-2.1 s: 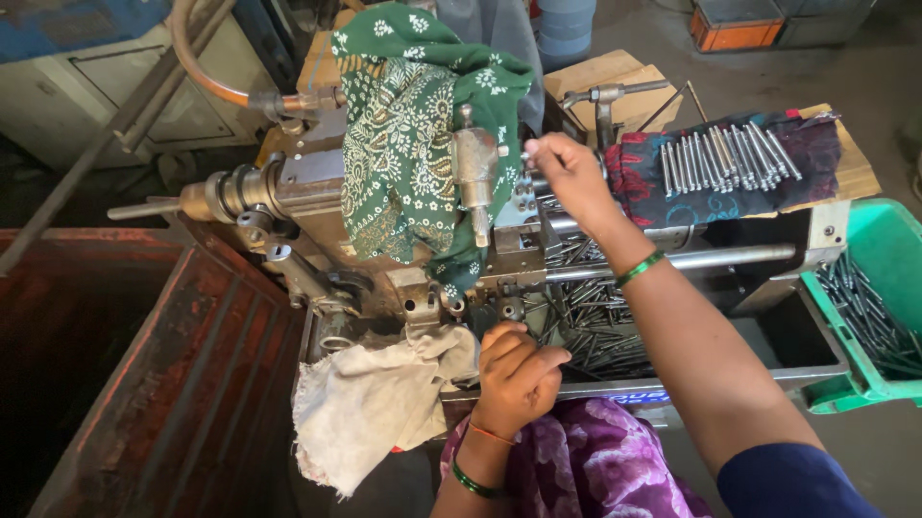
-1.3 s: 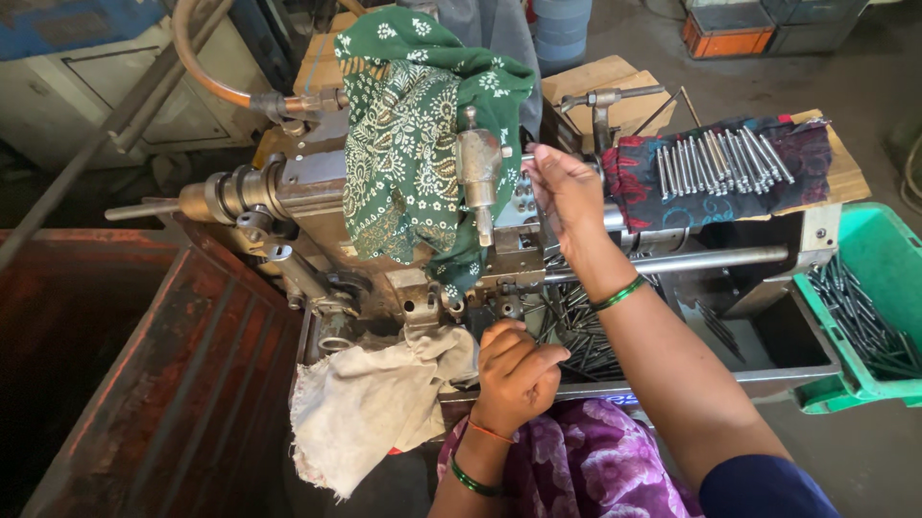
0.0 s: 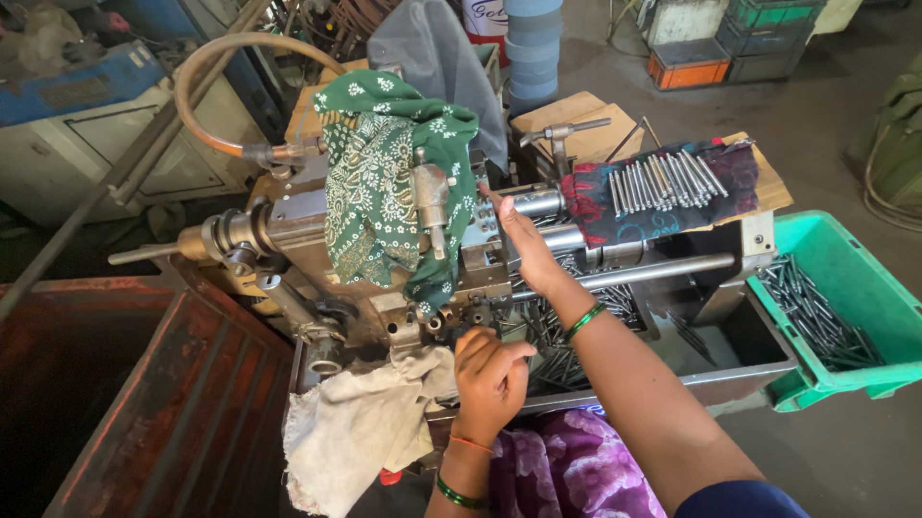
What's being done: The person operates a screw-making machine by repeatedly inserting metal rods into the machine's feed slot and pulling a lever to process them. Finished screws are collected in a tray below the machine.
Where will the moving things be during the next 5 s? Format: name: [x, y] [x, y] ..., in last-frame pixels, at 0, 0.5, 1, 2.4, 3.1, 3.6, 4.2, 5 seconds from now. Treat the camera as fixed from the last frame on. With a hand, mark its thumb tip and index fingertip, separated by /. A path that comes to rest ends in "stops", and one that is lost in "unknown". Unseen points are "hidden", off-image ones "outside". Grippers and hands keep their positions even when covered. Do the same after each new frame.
right hand: [510, 199]/[477, 190] [510, 199]/[477, 190] [508, 199]/[477, 190] [682, 147]/[682, 143] [682, 145]/[687, 144] [659, 259]/[649, 253] [584, 352]/[569, 343] [579, 351]/[569, 346]

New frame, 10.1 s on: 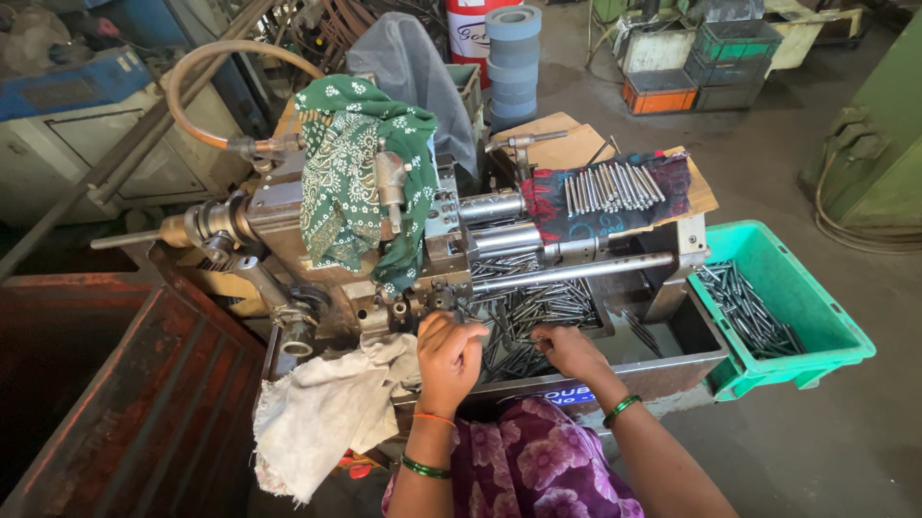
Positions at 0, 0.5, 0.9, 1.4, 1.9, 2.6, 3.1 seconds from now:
short metal rod: hidden hidden hidden hidden [505, 200] [470, 186] hidden
left hand: [471, 333]/[482, 331] [471, 335]/[478, 334] [477, 340]/[483, 335] [485, 348]/[487, 341] [479, 345]/[485, 342] stops
right hand: [540, 345]/[534, 334] [525, 315]/[529, 309] [471, 201]/[476, 199] [465, 197]/[453, 187] [504, 171]/[498, 182] [481, 182]/[474, 180] [475, 182]/[448, 192]

